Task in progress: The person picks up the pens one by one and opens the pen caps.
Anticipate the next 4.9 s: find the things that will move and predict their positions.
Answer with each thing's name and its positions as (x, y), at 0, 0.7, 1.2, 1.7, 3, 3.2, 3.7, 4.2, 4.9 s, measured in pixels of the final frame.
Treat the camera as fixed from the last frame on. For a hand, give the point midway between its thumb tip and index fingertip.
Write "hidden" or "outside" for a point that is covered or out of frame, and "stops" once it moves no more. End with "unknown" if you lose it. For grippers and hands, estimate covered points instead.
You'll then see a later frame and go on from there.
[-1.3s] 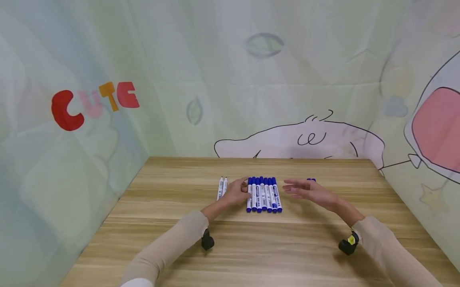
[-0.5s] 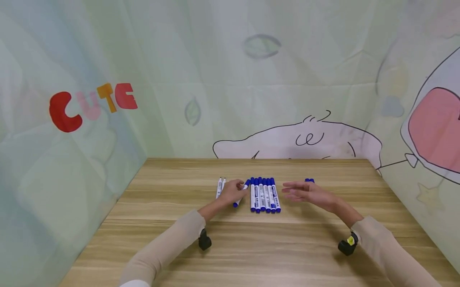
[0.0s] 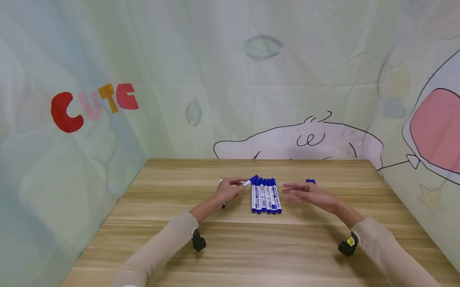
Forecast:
white marker pen with blue end: (238, 191) (257, 193) (260, 192) (261, 194) (238, 175) (237, 177) (227, 181) (219, 182) (217, 189)
blue pen cap: (254, 179) (273, 193) (275, 195) (275, 200) (292, 186) (295, 184) (295, 184) (291, 188) (293, 191)
left hand: (239, 183) (252, 194) (255, 194) (255, 198) (229, 182) (227, 182) (220, 181) (212, 180) (208, 186)

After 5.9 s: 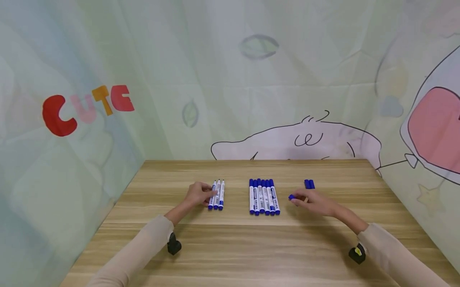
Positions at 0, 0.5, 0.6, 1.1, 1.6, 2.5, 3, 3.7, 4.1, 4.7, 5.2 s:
white marker pen with blue end: (213, 195) (216, 196) (217, 196) (220, 189) stops
blue pen cap: (292, 197) (293, 198) (294, 197) (296, 197) (298, 195) (309, 185) (319, 177) (316, 182) stops
left hand: (208, 190) (208, 190) (207, 189) (213, 179) (228, 180) (236, 189) stops
right hand: (282, 200) (283, 202) (284, 202) (286, 201) (288, 197) (299, 183) (306, 177) (305, 180) (305, 179) (310, 176) (298, 176)

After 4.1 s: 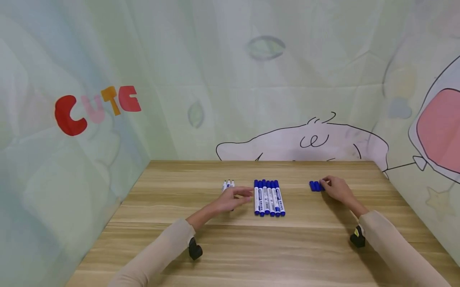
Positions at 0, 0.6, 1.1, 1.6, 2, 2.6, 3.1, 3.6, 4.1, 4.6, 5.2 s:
blue pen cap: (256, 183) (256, 183) (256, 183) (256, 183) (256, 183) (256, 183) (256, 182) (256, 183) (258, 179) (271, 186) (279, 195)
left hand: (243, 193) (243, 192) (244, 192) (247, 194) (248, 194) (246, 189) (246, 189) (246, 198) (247, 190) (251, 192) (258, 196)
right hand: (310, 180) (316, 177) (303, 177) (288, 186) (285, 190) (289, 190) (287, 191) (288, 192) (288, 193) (284, 192) (270, 190)

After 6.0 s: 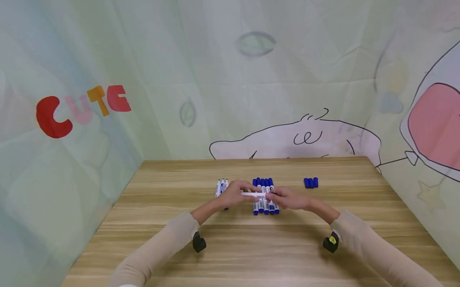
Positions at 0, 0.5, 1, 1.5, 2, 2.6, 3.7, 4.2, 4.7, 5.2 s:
white marker pen with blue end: (253, 195) (253, 195) (231, 187) (230, 188) (224, 189) (212, 189) (210, 195) stops
blue pen cap: (271, 195) (270, 198) (291, 187) (289, 186) (291, 190) (293, 192) (292, 197) stops
left hand: (252, 195) (249, 198) (225, 187) (225, 187) (220, 184) (206, 185) (206, 191) (207, 191) (207, 191) (206, 185)
right hand: (258, 199) (259, 201) (280, 190) (279, 190) (281, 194) (283, 196) (281, 198) stops

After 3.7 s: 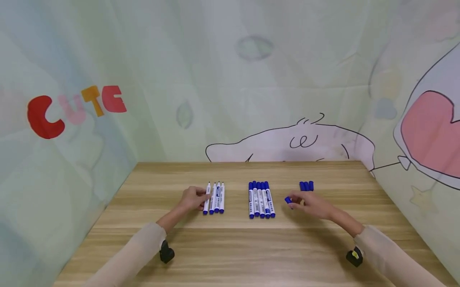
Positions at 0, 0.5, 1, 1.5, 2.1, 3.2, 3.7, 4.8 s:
blue pen cap: (288, 200) (286, 201) (287, 203) (290, 203) (294, 200) (315, 181) stops
left hand: (202, 193) (202, 193) (203, 194) (202, 188) (215, 176) (230, 187) (231, 189) (235, 191)
right hand: (277, 201) (277, 203) (277, 206) (278, 205) (282, 202) (303, 181) (304, 182) (308, 179)

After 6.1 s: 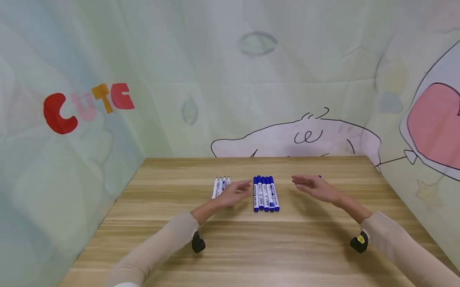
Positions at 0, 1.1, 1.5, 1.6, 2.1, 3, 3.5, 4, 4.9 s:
white marker pen with blue end: (256, 196) (256, 196) (252, 196) (251, 196) (246, 194) (251, 191) (254, 194) stops
blue pen cap: (255, 180) (255, 180) (255, 181) (255, 181) (251, 179) (267, 186) (271, 193) (272, 193) (273, 197)
left hand: (243, 185) (249, 188) (244, 189) (244, 190) (240, 186) (247, 189) (249, 194) (251, 194) (254, 197)
right hand: (284, 181) (284, 183) (285, 182) (286, 182) (287, 184) (282, 185) (273, 185) (260, 192) (260, 200)

